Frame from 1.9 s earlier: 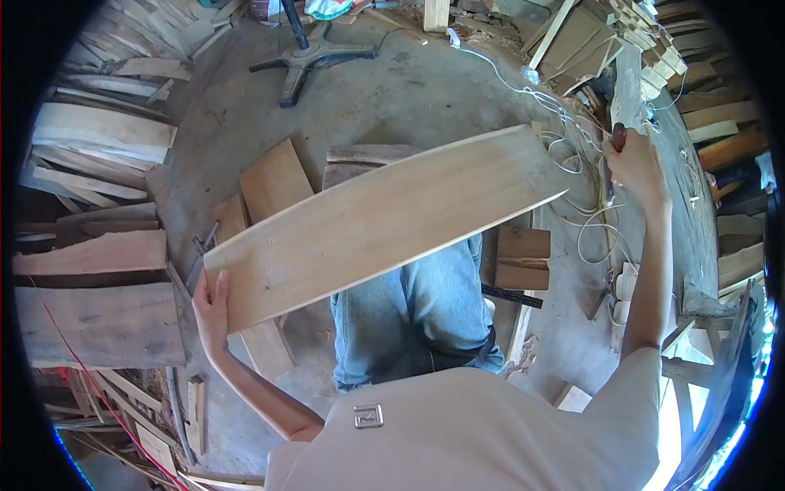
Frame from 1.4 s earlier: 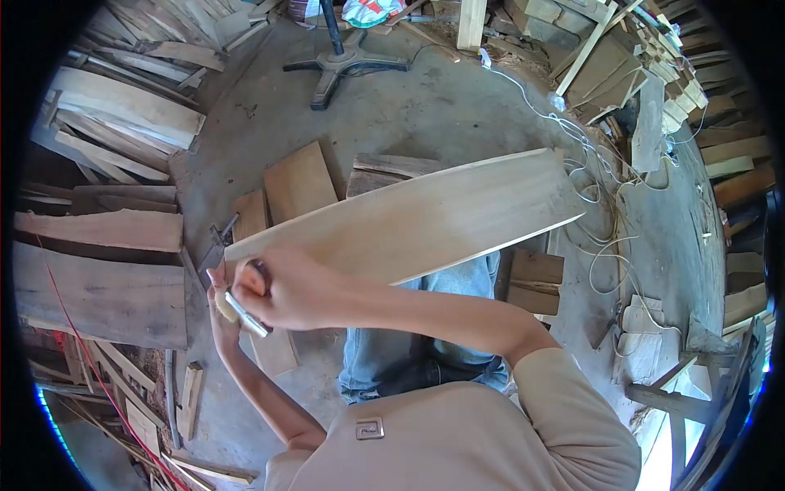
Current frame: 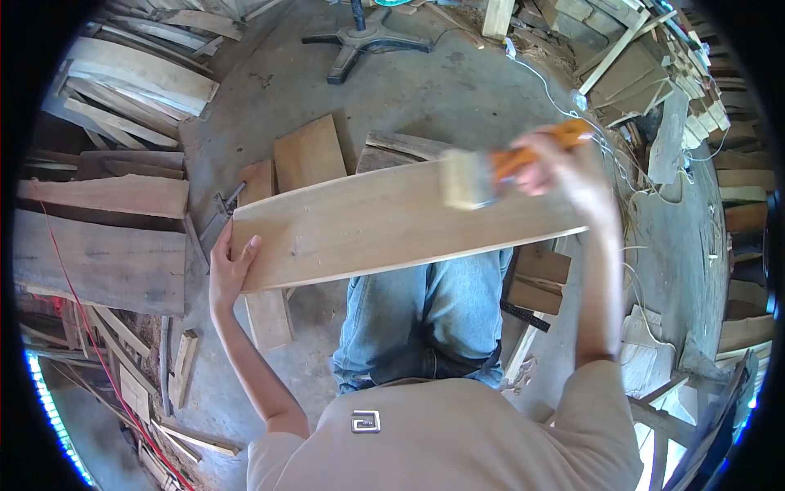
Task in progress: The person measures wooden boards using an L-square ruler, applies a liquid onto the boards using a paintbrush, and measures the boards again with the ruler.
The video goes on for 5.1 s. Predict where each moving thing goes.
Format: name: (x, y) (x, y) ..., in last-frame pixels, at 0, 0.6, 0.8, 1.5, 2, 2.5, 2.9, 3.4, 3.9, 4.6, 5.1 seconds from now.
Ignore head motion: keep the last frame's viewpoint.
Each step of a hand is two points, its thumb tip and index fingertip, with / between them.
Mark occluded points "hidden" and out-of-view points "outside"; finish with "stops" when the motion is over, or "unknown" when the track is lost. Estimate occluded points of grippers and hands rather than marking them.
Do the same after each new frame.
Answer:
long light wooden plank: (405, 217) (407, 217) (408, 213) (411, 215) (409, 213) (414, 213) (407, 216) (423, 208) (422, 210) (419, 212) (415, 226)
orange-handled paintbrush: (505, 166) (267, 172) (238, 219) (625, 136) (246, 245) (637, 190) (370, 162) (340, 228) (649, 222) hidden hidden
left hand: (256, 237)/(243, 215) (266, 253)/(242, 220) (262, 258)/(237, 232) (251, 240)/(234, 215) (219, 234)/(236, 243) (225, 226)/(233, 217) (223, 228)/(238, 226) (228, 227)/(235, 223) (236, 225)/(235, 214) (202, 241)/(222, 208) (150, 270)/(190, 232)
right hand: (527, 139)/(521, 148) (263, 161)/(282, 178) (238, 193)/(245, 207) (636, 113)/(631, 121) (243, 228)/(250, 243) (646, 163)/(644, 171) (372, 151)/(367, 162) (340, 206)/(343, 216) (654, 201)/(660, 215) (577, 202)/(583, 168) (597, 216)/(599, 190)

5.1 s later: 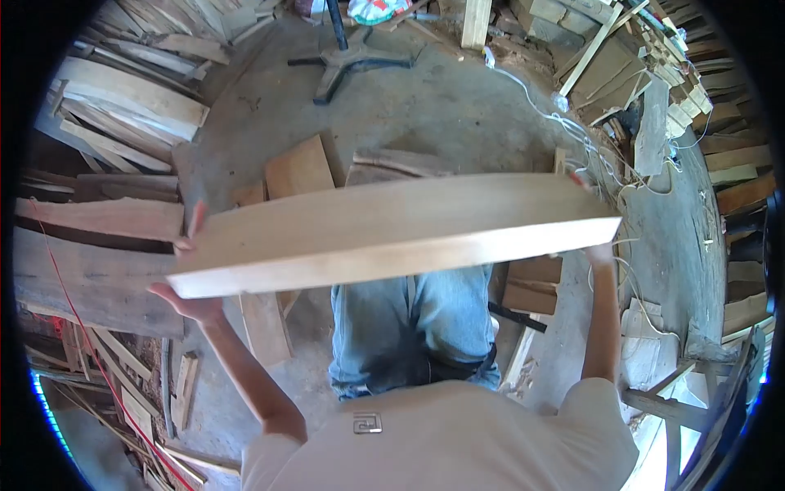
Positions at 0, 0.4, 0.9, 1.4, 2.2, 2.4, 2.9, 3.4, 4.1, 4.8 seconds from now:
long light wooden plank: (395, 231) (407, 216) (405, 216) (405, 219) (410, 217) (411, 216) (412, 212) (416, 211) (415, 211) (422, 209)
orange-handled paintbrush: hidden hidden hidden hidden (390, 177) (511, 162) (573, 109) (279, 252) (618, 164) (344, 225)
left hand: (149, 283)/(186, 246) (202, 240)/(202, 222) (232, 214)/(253, 211) (241, 236)/(258, 228) (240, 244)/(264, 223) stops
right hand: (580, 209)/(580, 184) (599, 179)/(609, 209) (571, 171)/(592, 197) (569, 143)/(594, 166) (438, 113)/(426, 147) (562, 124)/(558, 154) (607, 71)/(598, 83) (292, 175)/(298, 212) (638, 113)/(641, 132) (356, 160)/(358, 196)

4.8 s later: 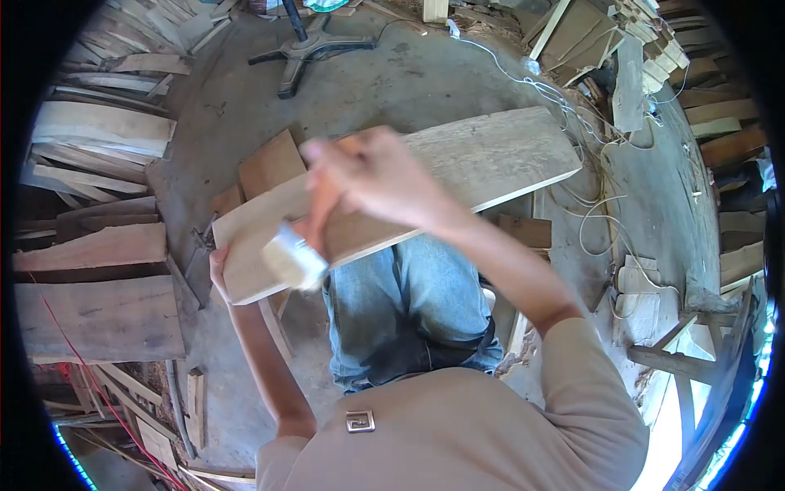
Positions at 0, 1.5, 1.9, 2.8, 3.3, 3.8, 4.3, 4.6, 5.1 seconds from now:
long light wooden plank: (399, 190) (394, 194) (395, 197) (401, 197) (388, 195) (393, 194) (384, 199) stops
orange-handled paintbrush: (314, 221) (333, 176) (611, 119) (398, 140) (606, 215) (547, 236) (549, 211) stops
black L-square ruler: (497, 286) (497, 286) (497, 286) (497, 286) (497, 286) (497, 286) (497, 286) (497, 286) (484, 252)
left hand: (216, 252)/(241, 224) (219, 258)/(242, 228) (223, 250)/(242, 226) (222, 253)/(244, 229) (207, 264)/(228, 238) (203, 268)/(229, 237) (198, 276)/(219, 246) (195, 279)/(215, 249) (199, 285)/(217, 257)
right hand: (316, 150)/(325, 188) (352, 105)/(355, 137) (615, 72)/(617, 92) (437, 76)/(429, 101) (607, 200)/(608, 210) (567, 247)/(561, 245) (555, 215)/(553, 215) (513, 236)/(518, 230) (464, 279)/(468, 263)

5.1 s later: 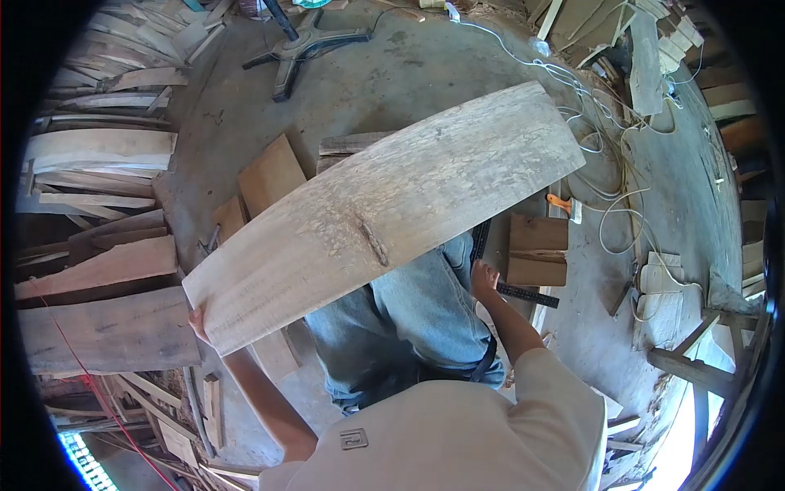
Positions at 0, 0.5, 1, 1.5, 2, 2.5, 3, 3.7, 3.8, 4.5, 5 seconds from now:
long light wooden plank: (378, 211) (382, 208) (385, 202) (364, 219) (343, 222) (335, 225) (351, 229) (325, 253) (325, 251) (340, 240) (342, 239)
black L-square ruler: (481, 273) (515, 243) (668, 195) (413, 136) (270, 209) (280, 226) (270, 250) (246, 248) (244, 250) (253, 239) (256, 234)
left hand: (192, 313)/(208, 283) (193, 308)/(209, 280) (201, 300)/(220, 269) (207, 285)/(222, 260) (200, 281)/(207, 252) (195, 282)/(202, 249) (215, 306)/(199, 253) (203, 318)/(192, 259) (203, 319)/(192, 260) (206, 279)/(191, 260) (206, 278)/(193, 256)
right hand: (474, 283)/(478, 267) (492, 258)/(499, 226) (629, 165)/(631, 168) (365, 189)/(380, 111) (209, 302)/(212, 258) (206, 286)/(211, 274) (304, 284)/(268, 222) (391, 191)/(358, 161) (393, 188)/(362, 158) (394, 179)/(372, 154) (397, 177)/(375, 154)

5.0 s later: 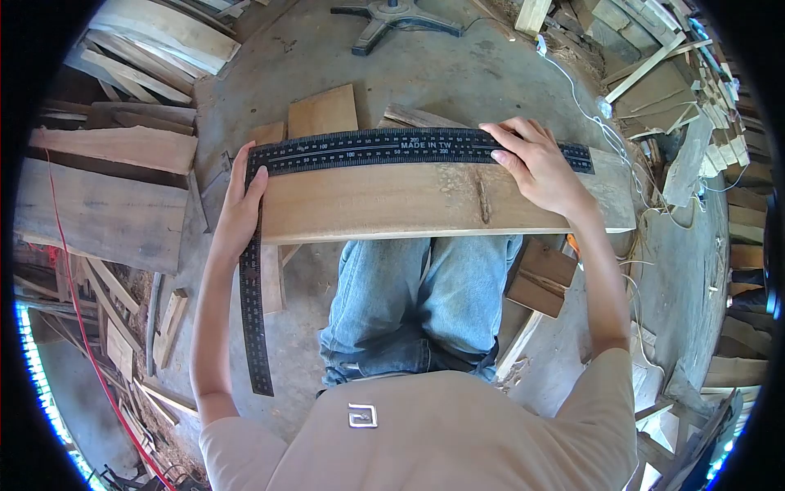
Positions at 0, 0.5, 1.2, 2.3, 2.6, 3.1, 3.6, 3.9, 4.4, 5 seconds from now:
long light wooden plank: (432, 184) (432, 186) (437, 186) (433, 179) (435, 177) (446, 181) (448, 180) (452, 184) (451, 191) (449, 193)
black L-square ruler: (337, 149) (338, 150) (338, 149) (331, 143) (344, 137) (389, 127) (629, 200) (628, 194) (621, 195) (614, 185)
left hand: (262, 170)/(252, 145) (260, 172)/(245, 143) (258, 170)/(245, 144) (218, 158)/(240, 143) (241, 150)/(272, 153) (244, 164)/(267, 158) (243, 167)/(265, 161) (245, 176)/(269, 163) (239, 173)/(266, 157) (236, 176)/(262, 162)
right hand: (500, 155)/(489, 129) (500, 155)/(489, 129) (486, 157)/(483, 127) (474, 152)/(472, 128) (479, 150)/(481, 127) (580, 126)/(579, 125) (719, 197)/(721, 215) (694, 215)/(695, 223) (693, 194)/(697, 206) (687, 183)/(692, 195)

